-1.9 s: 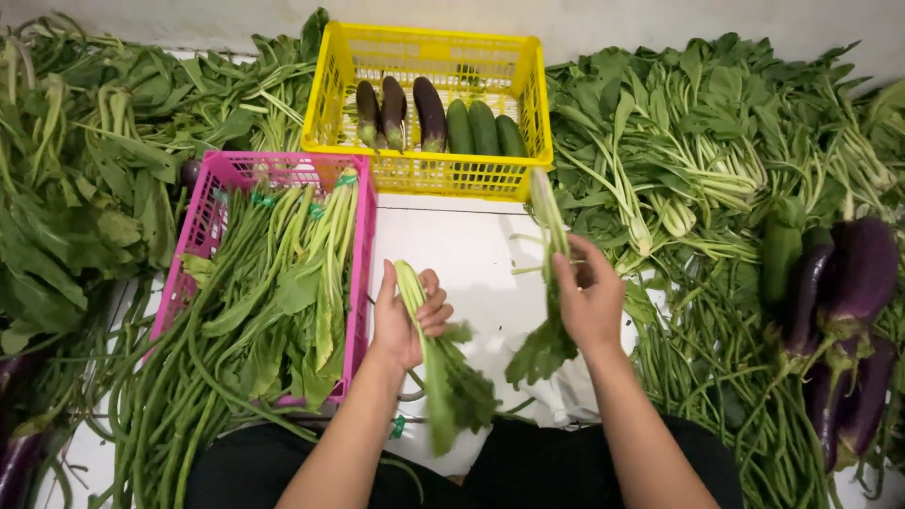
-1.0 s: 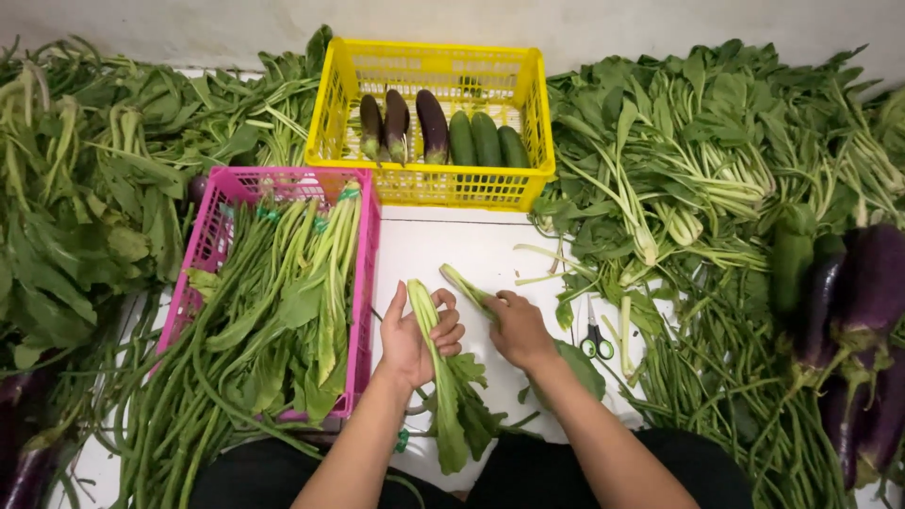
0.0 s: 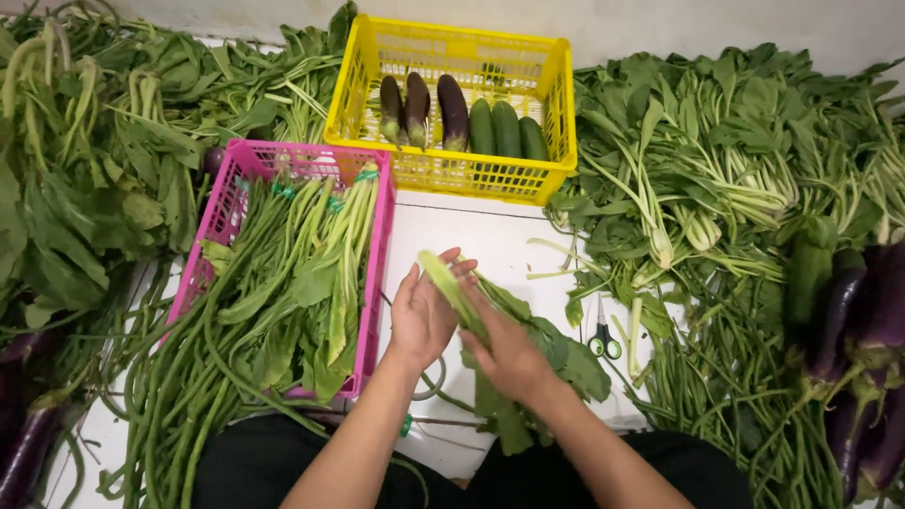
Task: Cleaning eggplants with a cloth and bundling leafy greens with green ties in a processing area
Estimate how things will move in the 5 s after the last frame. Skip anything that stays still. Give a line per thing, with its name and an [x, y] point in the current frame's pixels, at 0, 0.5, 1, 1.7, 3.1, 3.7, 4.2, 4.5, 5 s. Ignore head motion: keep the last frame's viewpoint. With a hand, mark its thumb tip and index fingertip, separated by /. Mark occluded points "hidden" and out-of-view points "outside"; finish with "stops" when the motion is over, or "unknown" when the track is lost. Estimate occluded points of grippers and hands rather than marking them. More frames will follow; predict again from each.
leafy green stalk with ragged leaves: [484, 346] [483, 298] [487, 329] outside stops
roll of green tape: [426, 376] [426, 376] [426, 376] [426, 376] [488, 343] [484, 335] [483, 338] [481, 336] [486, 341]
left hand: [414, 264]/[456, 248] [399, 269]/[434, 261] [461, 289]/[462, 300] [461, 357]/[473, 355] [488, 364]/[493, 364] [495, 362]/[496, 356] [504, 372]/[502, 357] [503, 373]/[499, 357] [501, 380]/[500, 360]
right hand: [463, 336]/[462, 283] [473, 328]/[463, 294] [479, 327]/[469, 303] [539, 385]/[534, 365] [518, 377]/[512, 366] [498, 355]/[504, 336] [496, 357]/[502, 341] [498, 354]/[502, 342] [503, 354]/[508, 349]

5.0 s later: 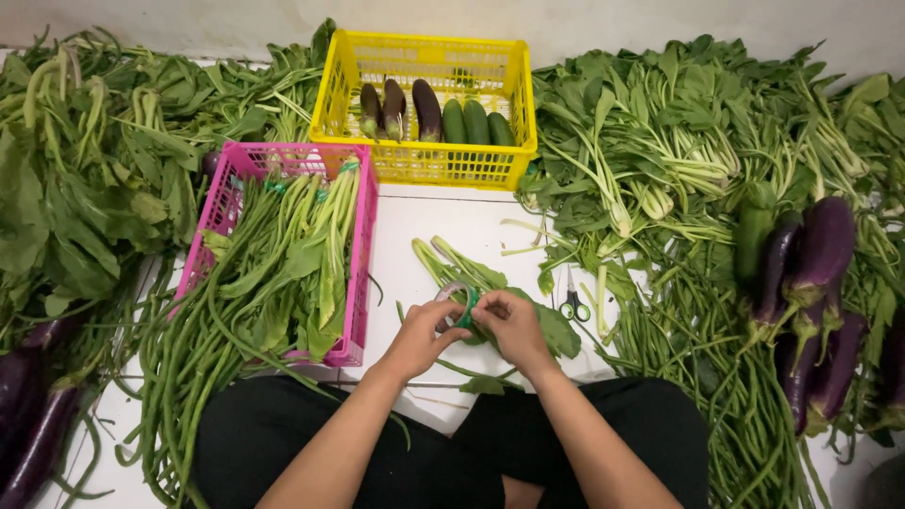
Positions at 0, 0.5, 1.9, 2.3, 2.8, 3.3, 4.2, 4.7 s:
roll of green tape: [455, 304] [452, 308] [444, 323] [444, 322] [439, 338] [432, 366] stops
left hand: [467, 334]/[467, 317] [465, 327]/[456, 320] [465, 326]/[473, 310] [462, 339]/[461, 311] [465, 357]/[474, 322] [468, 370]/[484, 328] [467, 364]/[479, 316] [467, 372]/[481, 321]
right hand: [471, 315]/[475, 310] [473, 308]/[474, 311] [493, 306]/[492, 304] [501, 309]/[501, 304] [492, 315]/[494, 308] [488, 320]/[488, 314] [541, 290]/[547, 269] [570, 310]/[580, 302]

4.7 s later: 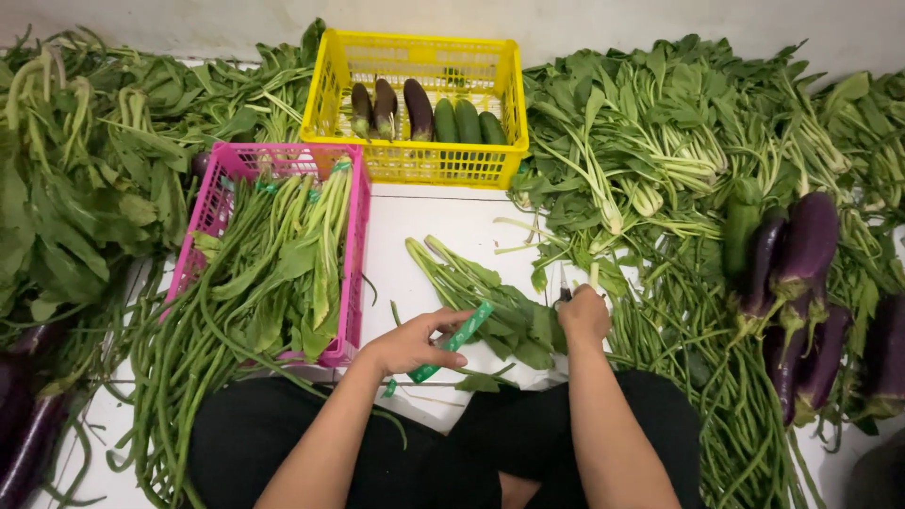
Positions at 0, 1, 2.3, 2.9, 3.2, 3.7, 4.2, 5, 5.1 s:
leafy green stalk with rounded leaves: [501, 294] [501, 294] [501, 294] [501, 294] [501, 294] [501, 294] [501, 294] [508, 257] [505, 252]
roll of green tape: [428, 365] [417, 354] [423, 355] [428, 362] [428, 363] [416, 370] [404, 371] stops
strip of green tape: hidden hidden [458, 300] [468, 309] [468, 313] [546, 237] [536, 215] [545, 184] [554, 185]
green and black scissors: [564, 294] [518, 345] [546, 308] [566, 305] [575, 304] stops
left hand: [464, 366]/[477, 316] [453, 350]/[461, 295] [458, 348]/[463, 294] [463, 362]/[472, 302] [463, 366]/[472, 309] [463, 375]/[460, 323] [426, 292]/[430, 283] [408, 269]/[427, 273] [403, 264]/[422, 264]
right hand: [564, 305]/[574, 298] [514, 362]/[510, 340] [562, 324]/[544, 308] [532, 278]/[534, 275] [484, 303]/[480, 301] [565, 250]/[563, 245] [512, 259]/[537, 222] [527, 234]/[561, 200] [535, 228]/[575, 192]

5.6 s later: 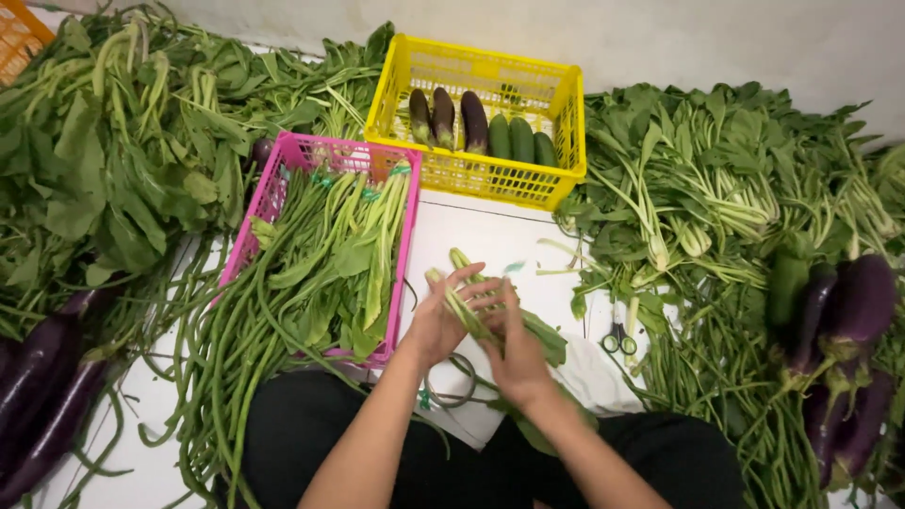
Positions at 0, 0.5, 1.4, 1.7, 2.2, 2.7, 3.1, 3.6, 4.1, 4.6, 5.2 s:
leafy green stalk with ragged leaves: [526, 322] [526, 322] [513, 302] [520, 306] [485, 345] [502, 360] [487, 363] [501, 358] [490, 366] stops
leafy green stalk with rounded leaves: [488, 346] [490, 351] [497, 355] [498, 353] [484, 352] [502, 360] [489, 362] [508, 355] [494, 365] stops
strip of green tape: [513, 267] [558, 228] [534, 248] [550, 250] [542, 255] [527, 255] [535, 253] [546, 271] [491, 290] stops
left hand: [442, 270]/[482, 261] [465, 280]/[482, 269] [462, 280]/[479, 271] [453, 287]/[468, 262] [449, 285]/[448, 292] [483, 294]/[501, 287] [462, 281]/[489, 285] [487, 291]/[505, 278] [470, 288]/[503, 296] [466, 292]/[497, 287] [470, 280]/[506, 287]
right hand: [478, 340]/[507, 277] [520, 286]/[564, 239] [512, 310]/[542, 260] [523, 319]/[558, 253] [524, 314]/[552, 258] [503, 309]/[536, 259] [522, 297]/[543, 258] [559, 276]/[560, 271] [512, 292]/[505, 287] stops

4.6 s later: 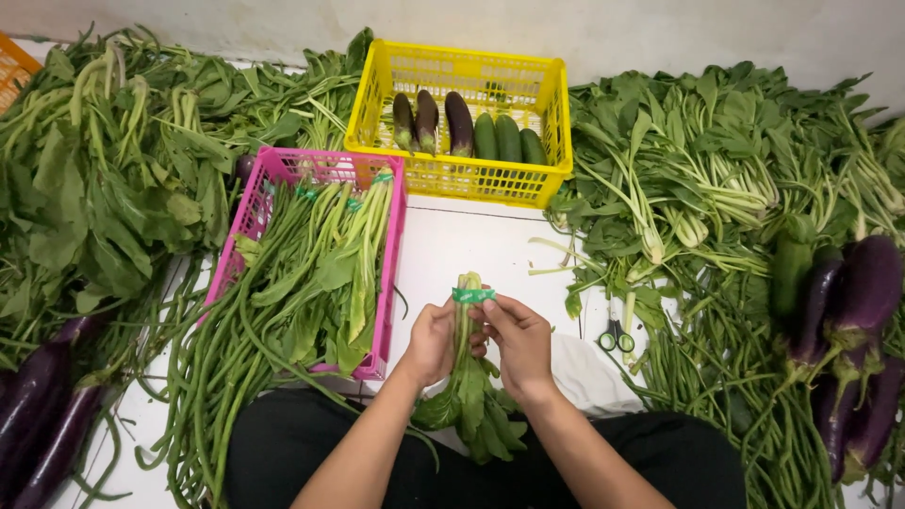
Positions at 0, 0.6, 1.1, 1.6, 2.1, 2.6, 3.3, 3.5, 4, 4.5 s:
leafy green stalk with ragged leaves: [475, 375] [478, 376] [480, 377] [476, 378] [476, 386] [462, 360] [481, 355] [489, 354] [486, 348] [411, 293]
leafy green stalk with rounded leaves: [462, 378] [465, 379] [467, 380] [463, 381] [464, 385] [449, 362] [465, 358] [473, 358] [471, 349] [394, 293]
strip of green tape: [472, 296] [472, 299] [469, 301] [473, 306] [481, 316] [439, 280] [457, 257] [473, 249] [480, 239] [397, 175]
left hand: [447, 301]/[479, 294] [450, 288]/[488, 293] [452, 291]/[492, 289] [458, 289]/[499, 291] [468, 298]/[507, 316] [426, 277]/[452, 281] [417, 279]/[460, 277] [453, 299]/[471, 300] [469, 306]/[477, 305] [474, 313]/[483, 311]
right hand: [487, 302]/[483, 296] [493, 298]/[487, 300] [492, 299]/[489, 301] [485, 303]/[484, 305] [493, 309]/[493, 294] [455, 362]/[466, 367] [459, 345]/[456, 327] [473, 334]/[464, 330] [485, 302]/[483, 303] [410, 230]/[416, 238]

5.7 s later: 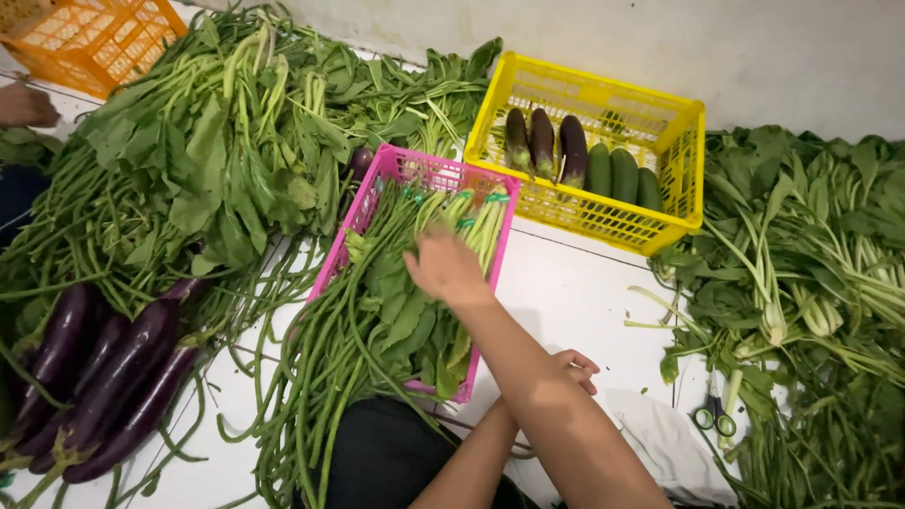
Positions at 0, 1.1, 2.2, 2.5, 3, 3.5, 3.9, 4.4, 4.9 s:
left hand: [587, 370]/[591, 371] [578, 380]/[581, 375] [573, 377]/[575, 374] [576, 377]/[578, 376] [580, 379]/[581, 378] [580, 379]/[581, 377] [571, 386]/[582, 386] [544, 411]/[551, 403] [562, 411]/[568, 406]
right hand: [407, 255]/[420, 244] [655, 423]/[649, 406] [682, 408]/[671, 392] [719, 397]/[710, 381] [725, 398]/[718, 382] [721, 401]/[722, 395] [815, 369]/[817, 360] outside outside

